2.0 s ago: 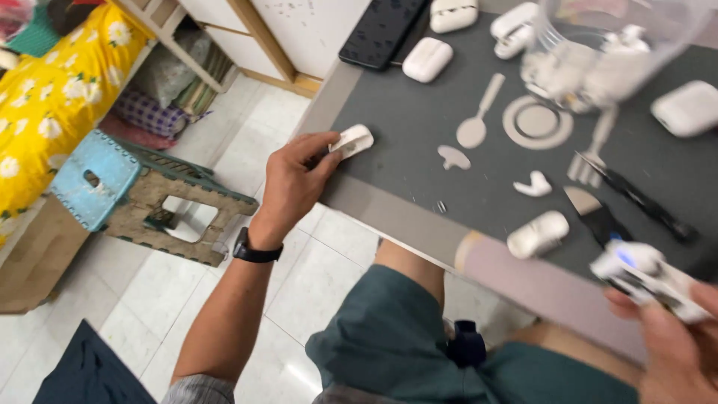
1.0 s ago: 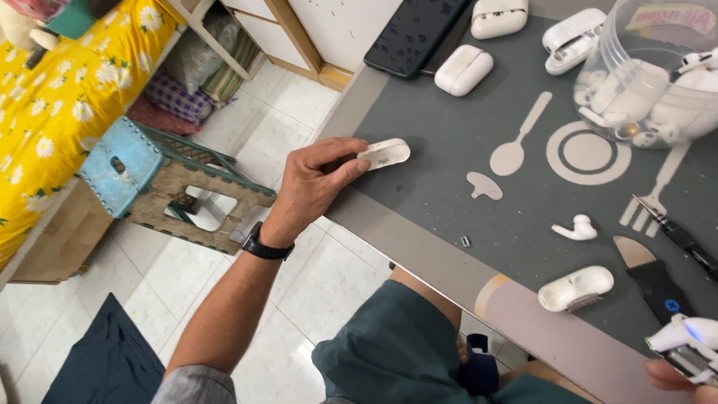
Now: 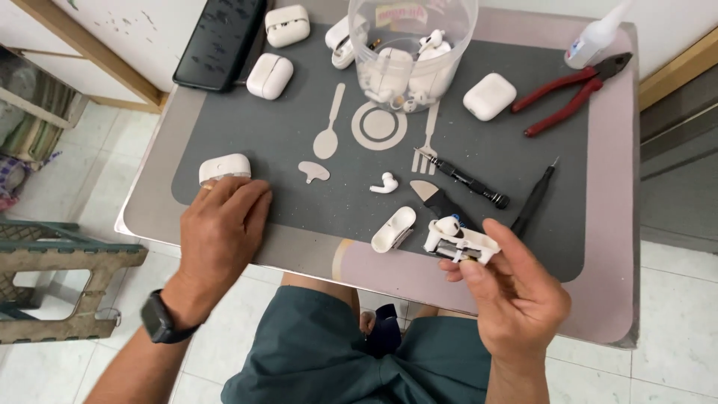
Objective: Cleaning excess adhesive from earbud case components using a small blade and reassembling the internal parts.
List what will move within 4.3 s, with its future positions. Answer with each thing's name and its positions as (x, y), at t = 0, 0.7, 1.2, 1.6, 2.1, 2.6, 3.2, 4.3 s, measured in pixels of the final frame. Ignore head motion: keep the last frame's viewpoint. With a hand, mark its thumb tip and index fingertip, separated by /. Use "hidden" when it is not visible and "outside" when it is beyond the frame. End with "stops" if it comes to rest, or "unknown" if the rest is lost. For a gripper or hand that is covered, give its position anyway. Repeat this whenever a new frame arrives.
white case insert with circuit board: (462, 244) (459, 234) (464, 234) (465, 233) (462, 237) (455, 238) (453, 237) (444, 245)
white earbud with blue light: (447, 226) (438, 221) (446, 225) (447, 224) (445, 221) (430, 228) (433, 225) (423, 235)
left hand: (263, 191)/(265, 190) (440, 238)/(443, 212) (439, 247)/(445, 220) (443, 245)/(443, 213) (451, 253)/(445, 210) (438, 245)/(444, 217) (432, 280)/(453, 202) (435, 261)/(436, 222)
right hand: (464, 264)/(490, 225) (469, 245)/(478, 205) (467, 249)/(484, 208) (466, 249)/(486, 209) (483, 244)/(483, 211) (461, 251)/(475, 219) (466, 256)/(476, 222) (479, 251)/(471, 221)

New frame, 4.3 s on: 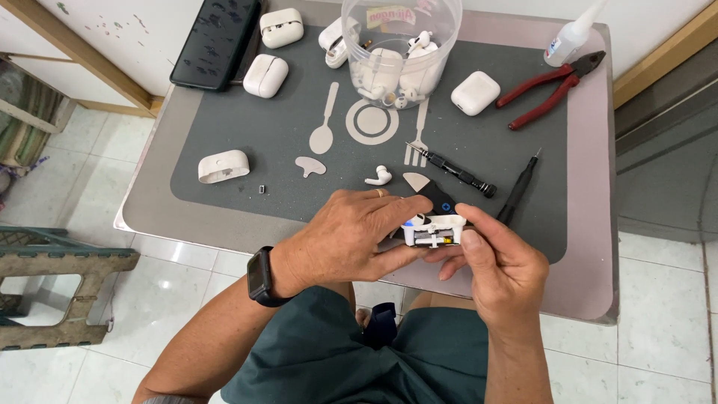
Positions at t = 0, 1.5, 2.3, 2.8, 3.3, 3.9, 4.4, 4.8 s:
white case insert with circuit board: (434, 230) (427, 233) (423, 235) (425, 236) (427, 239) (437, 280) (439, 226) (459, 215)
white earbud with blue light: (415, 221) (406, 231) hidden hidden (402, 245) (345, 238) (306, 195) (306, 195)
white case lid: (369, 215) (369, 215) (369, 215) (369, 215) (369, 215) (369, 215) (381, 219) (323, 146)
left hand: (427, 244)/(426, 207) (415, 257)/(413, 218) (418, 264)/(417, 233) (417, 263)/(420, 241) (418, 262)/(425, 221) (356, 245)/(355, 228) (405, 236)/(405, 175) (350, 185)/(343, 162)
right hand: (467, 235)/(459, 208) (435, 246)/(444, 202) (448, 246)/(442, 207) (450, 243)/(445, 209) (445, 245)/(452, 214) (457, 287)/(467, 252) (447, 242)/(453, 218) (464, 231)/(475, 211)

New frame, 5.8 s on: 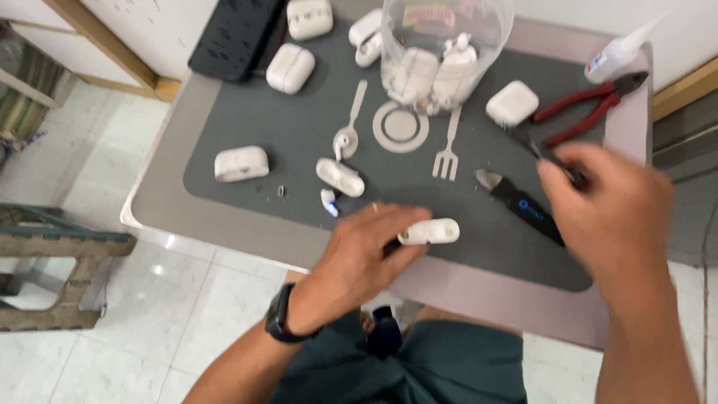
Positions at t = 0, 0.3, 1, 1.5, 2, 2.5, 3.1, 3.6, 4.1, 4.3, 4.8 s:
white case insert with circuit board: (430, 232) (475, 267) (444, 227) (447, 241) (448, 241) (450, 241) (449, 242) (450, 243) (449, 246) (447, 246) (443, 248)
black precision screwdriver with silver rings: (552, 160) (573, 235) (569, 274) (601, 275) (546, 253) (536, 250) (531, 251) (519, 241) (503, 235) (505, 231) (511, 232)
left hand: (427, 244)/(429, 214) (441, 284)/(457, 266) (436, 225)/(374, 238) (443, 256)/(437, 215) (435, 247)/(436, 230) stops
right hand: (554, 165)/(556, 165) (587, 241)/(601, 232) (579, 257)/(587, 239) (593, 242)/(630, 245) (533, 226)/(561, 228) (525, 224)/(550, 224) (517, 224)/(543, 224) (476, 211)/(524, 248) (498, 233)/(477, 191) (504, 226)/(478, 189) (496, 204)/(488, 189)

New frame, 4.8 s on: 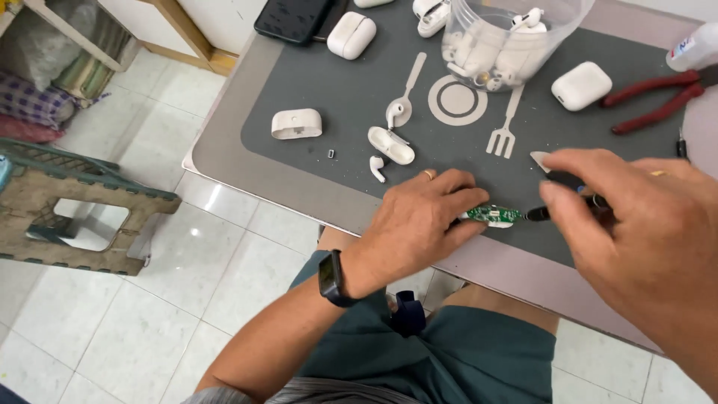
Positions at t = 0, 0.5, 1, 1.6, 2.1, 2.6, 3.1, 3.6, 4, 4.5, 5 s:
white case insert with circuit board: (491, 215) (487, 213) (495, 216) (500, 215) (507, 220) (503, 218) (499, 216) (491, 214) (489, 213) (507, 213) (488, 215)
black precision screwdriver with silver rings: (567, 206) (560, 202) (574, 195) (578, 200) (579, 205) (661, 202) (588, 208) (545, 206) (537, 209) (514, 200) (531, 195)
left hand: (479, 221)/(483, 200) (470, 223)/(488, 185) (474, 218)/(489, 204) (472, 217)/(490, 204) (514, 229)/(521, 207) (520, 208)/(519, 220) (421, 172)/(419, 189) (479, 224)/(477, 194) (476, 221)/(477, 196) stops
right hand: (554, 176)/(547, 160) (543, 182)/(554, 169) (539, 190)/(553, 160) (559, 191)/(549, 162) (574, 203)/(546, 156) (636, 194)/(679, 114) (570, 178)/(599, 140) (526, 180)/(543, 151) (518, 180)/(533, 158) (469, 208)/(489, 165) (501, 196)/(501, 158)

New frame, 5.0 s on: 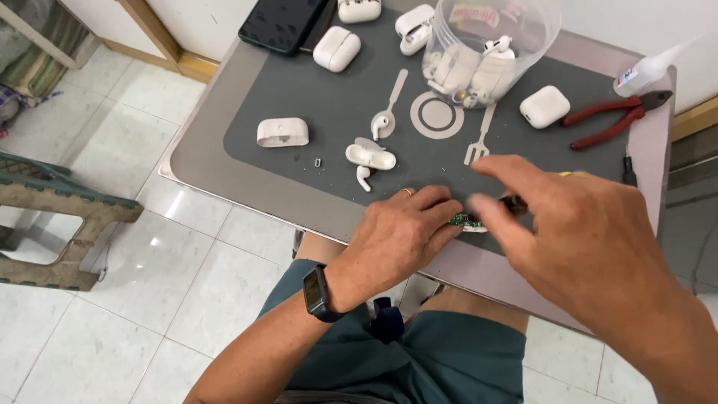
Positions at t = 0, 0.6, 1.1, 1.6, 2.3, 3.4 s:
black precision screwdriver with silver rings: (508, 204) (489, 200) (490, 212) (492, 200) (504, 202) (554, 247)
left hand: (456, 226)/(455, 210) (455, 223)/(456, 208) (457, 223)/(457, 207) (453, 226)/(455, 206) (458, 228)/(462, 202) (446, 182)/(422, 191)
right hand: (481, 204)/(481, 170) (480, 221)/(457, 144) (474, 223)/(456, 154) (479, 189)/(490, 188) (497, 198)/(481, 164) (557, 246)/(564, 244)

